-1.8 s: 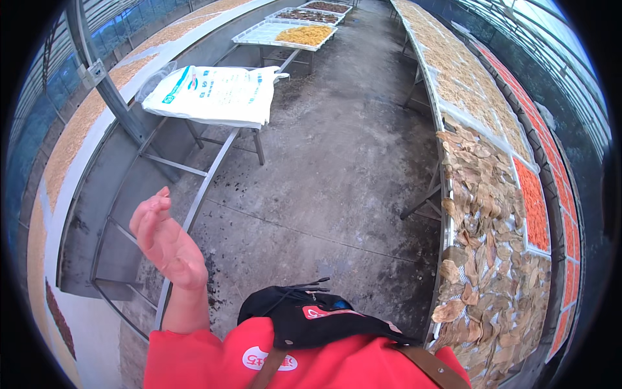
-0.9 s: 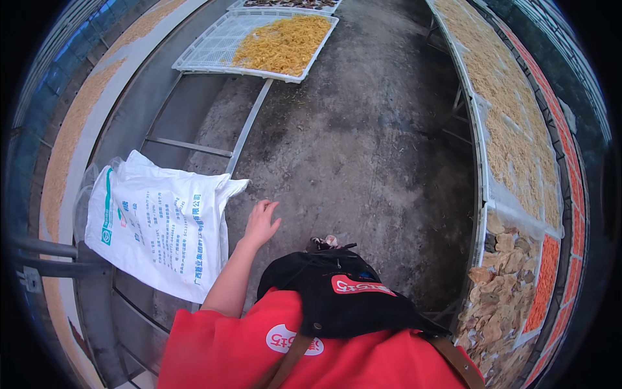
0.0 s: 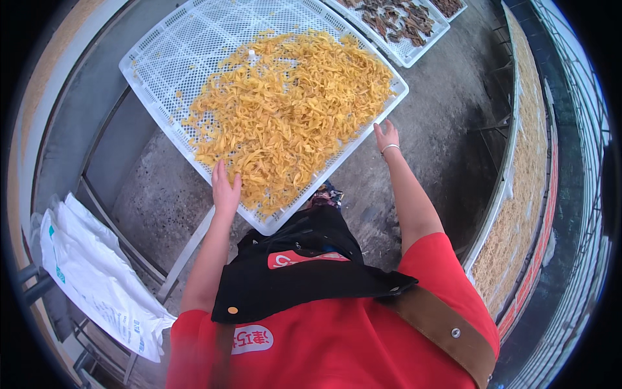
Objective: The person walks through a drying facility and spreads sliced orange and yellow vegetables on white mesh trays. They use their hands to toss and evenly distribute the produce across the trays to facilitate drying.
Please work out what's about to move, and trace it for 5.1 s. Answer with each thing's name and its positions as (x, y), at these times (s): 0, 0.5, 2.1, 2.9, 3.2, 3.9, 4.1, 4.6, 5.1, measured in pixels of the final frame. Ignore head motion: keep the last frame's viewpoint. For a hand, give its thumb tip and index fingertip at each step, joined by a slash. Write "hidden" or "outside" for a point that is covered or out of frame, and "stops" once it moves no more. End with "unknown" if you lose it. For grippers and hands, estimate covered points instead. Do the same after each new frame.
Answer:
pile of yellow vegetable slices: (289, 112) (296, 108) (298, 71) (300, 94) (285, 80) (295, 112) (299, 101) (300, 101) (310, 112)
left hand: (237, 176)/(220, 160) (249, 168)/(228, 169) (304, 109)/(294, 92) (286, 85)/(279, 79) (309, 131)/(303, 116) (257, 70)/(241, 61) (283, 87)/(271, 76) (301, 148)/(291, 131) (250, 168)/(230, 162)
right hand: (373, 125)/(387, 120) (365, 82)/(386, 77) (334, 81)/(327, 74) (293, 83)/(288, 75) (326, 106)/(312, 99) (266, 65)/(260, 52) (287, 85)/(281, 74) (314, 128)/(299, 113) (313, 49)/(312, 36)

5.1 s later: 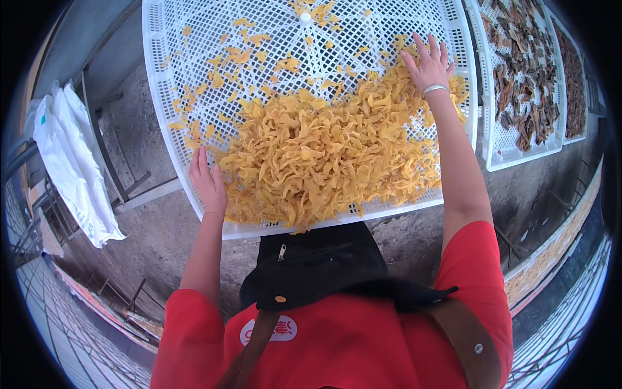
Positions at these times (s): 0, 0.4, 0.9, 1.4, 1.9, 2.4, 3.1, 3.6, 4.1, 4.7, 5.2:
pile of yellow vegetable slices: (321, 156) (321, 151) (331, 151) (307, 150) (313, 147) (300, 159) (299, 140) (302, 145) (297, 152) (300, 127) (291, 141)
left hand: (223, 169)/(206, 150) (227, 178)/(216, 173) (237, 157)/(225, 144) (227, 193)/(212, 189) (249, 180)/(240, 180) (221, 167)/(219, 161) (270, 184)/(269, 186) (272, 173)/(293, 168) (228, 133)/(241, 129) (305, 179)/(306, 181) (272, 152)/(305, 164)
right hand: (393, 57)/(406, 38) (372, 107)/(389, 99) (281, 178)/(276, 152) (413, 85)/(428, 66) (373, 132)/(391, 128) (343, 145)/(360, 113) (371, 176)/(399, 162) (344, 171)/(363, 161) (297, 123)/(316, 100) (334, 173)/(343, 173) (330, 125)/(317, 153)

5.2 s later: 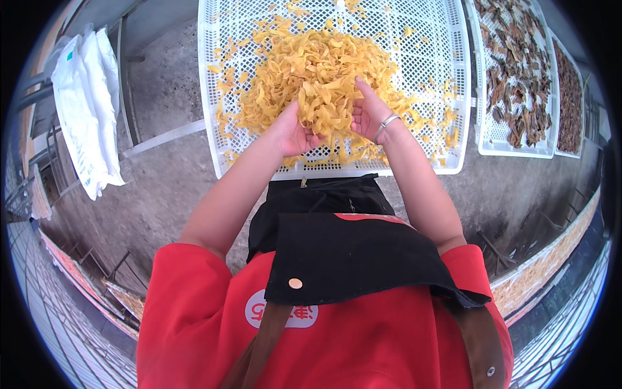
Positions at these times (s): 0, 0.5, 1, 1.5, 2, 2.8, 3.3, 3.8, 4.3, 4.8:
pile of yellow vegetable slices: (321, 88) (325, 86) (318, 83) (311, 80) (307, 80) (298, 82) (296, 88) (308, 84) (329, 78) (349, 96)
left hand: (303, 94)/(328, 109) (274, 74)/(295, 87) (247, 71)/(240, 61) (269, 46)/(275, 42) (291, 37)/(299, 33) (260, 73)/(250, 59) (254, 84)/(245, 70) (245, 80)/(246, 74) (260, 50)/(255, 47) (411, 44)/(412, 26)
right hand: (355, 76)/(339, 102) (312, 112)/(305, 84) (358, 36)/(364, 20) (356, 36)/(355, 32) (319, 27)/(322, 25) (245, 33)/(240, 20) (246, 51)/(237, 41) (300, 36)/(298, 23) (397, 51)/(397, 46) (423, 56)/(439, 46)

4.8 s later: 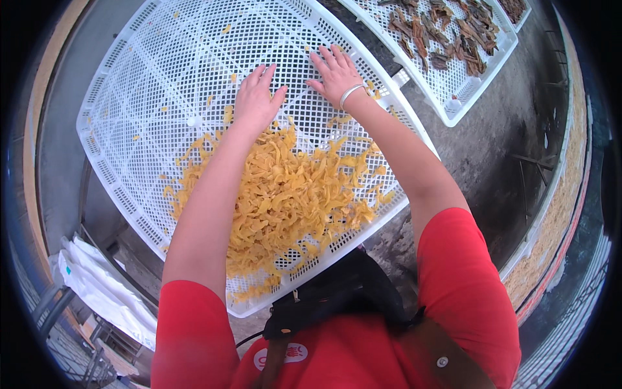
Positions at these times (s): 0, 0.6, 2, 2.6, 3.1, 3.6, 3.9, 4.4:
pile of yellow vegetable slices: (272, 199) (290, 197) (283, 201) (264, 206) (239, 212) (235, 226) (249, 213) (240, 227)
left hand: (282, 92)/(269, 70) (348, 103)/(351, 84) (331, 183)/(334, 168) (293, 228)/(297, 214) (216, 267)/(201, 268) (227, 275)/(210, 267) (199, 249)/(183, 239) (240, 289)/(223, 281)
right hand: (307, 87)/(313, 59) (338, 127)/(350, 104) (357, 136)/(373, 117) (333, 190)/(349, 166) (358, 160)/(376, 146) (340, 187)/(346, 172) (377, 152)/(398, 137) (356, 205)/(368, 183)

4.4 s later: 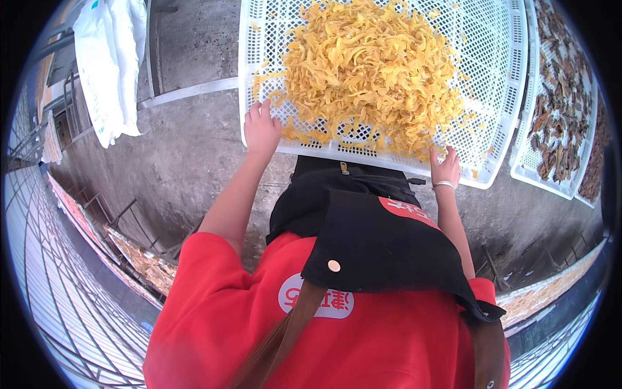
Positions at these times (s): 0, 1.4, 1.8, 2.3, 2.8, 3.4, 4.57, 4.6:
left hand: (277, 120)/(271, 99) (310, 128)/(317, 126) (339, 141)/(353, 136) (305, 119)/(292, 99) (295, 98)/(287, 78) (205, 205)/(196, 198) (170, 212)/(174, 213) (166, 213)/(169, 214)
right hand: (431, 151)/(447, 148) (403, 152)/(404, 149) (408, 149)/(409, 147) (437, 147)/(448, 138) (427, 149)/(434, 145) (285, 97)/(283, 87) (121, 156)/(122, 151) (121, 152)/(123, 146)

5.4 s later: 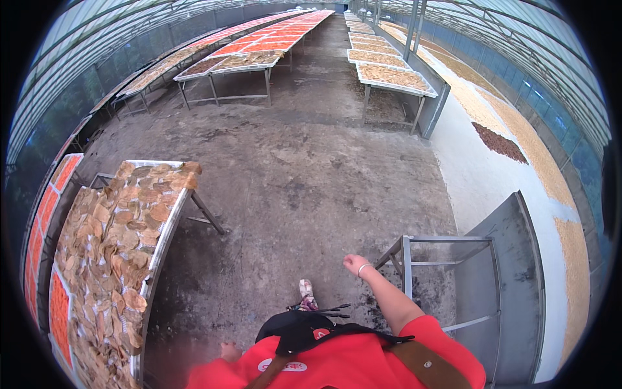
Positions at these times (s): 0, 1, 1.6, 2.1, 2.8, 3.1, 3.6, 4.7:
batch of beige vegetable slices: (379, 59) (379, 59) (379, 59) (379, 59) (367, 57) (365, 62) (367, 59) (372, 60)
left hand: (240, 346)/(234, 340) (266, 155)/(265, 156) (283, 93)/(282, 93) (289, 90)/(287, 92) (321, 54)/(322, 54) (334, 52)/(336, 52) (362, 56)/(366, 55) (360, 57)/(364, 56)
right hand: (345, 268)/(346, 262) (296, 64)/(295, 64) (306, 56)/(305, 56) (333, 67)/(335, 67) (350, 63)/(353, 62) (376, 64)/(381, 65) (359, 58)/(364, 57) (392, 66)/(397, 67)

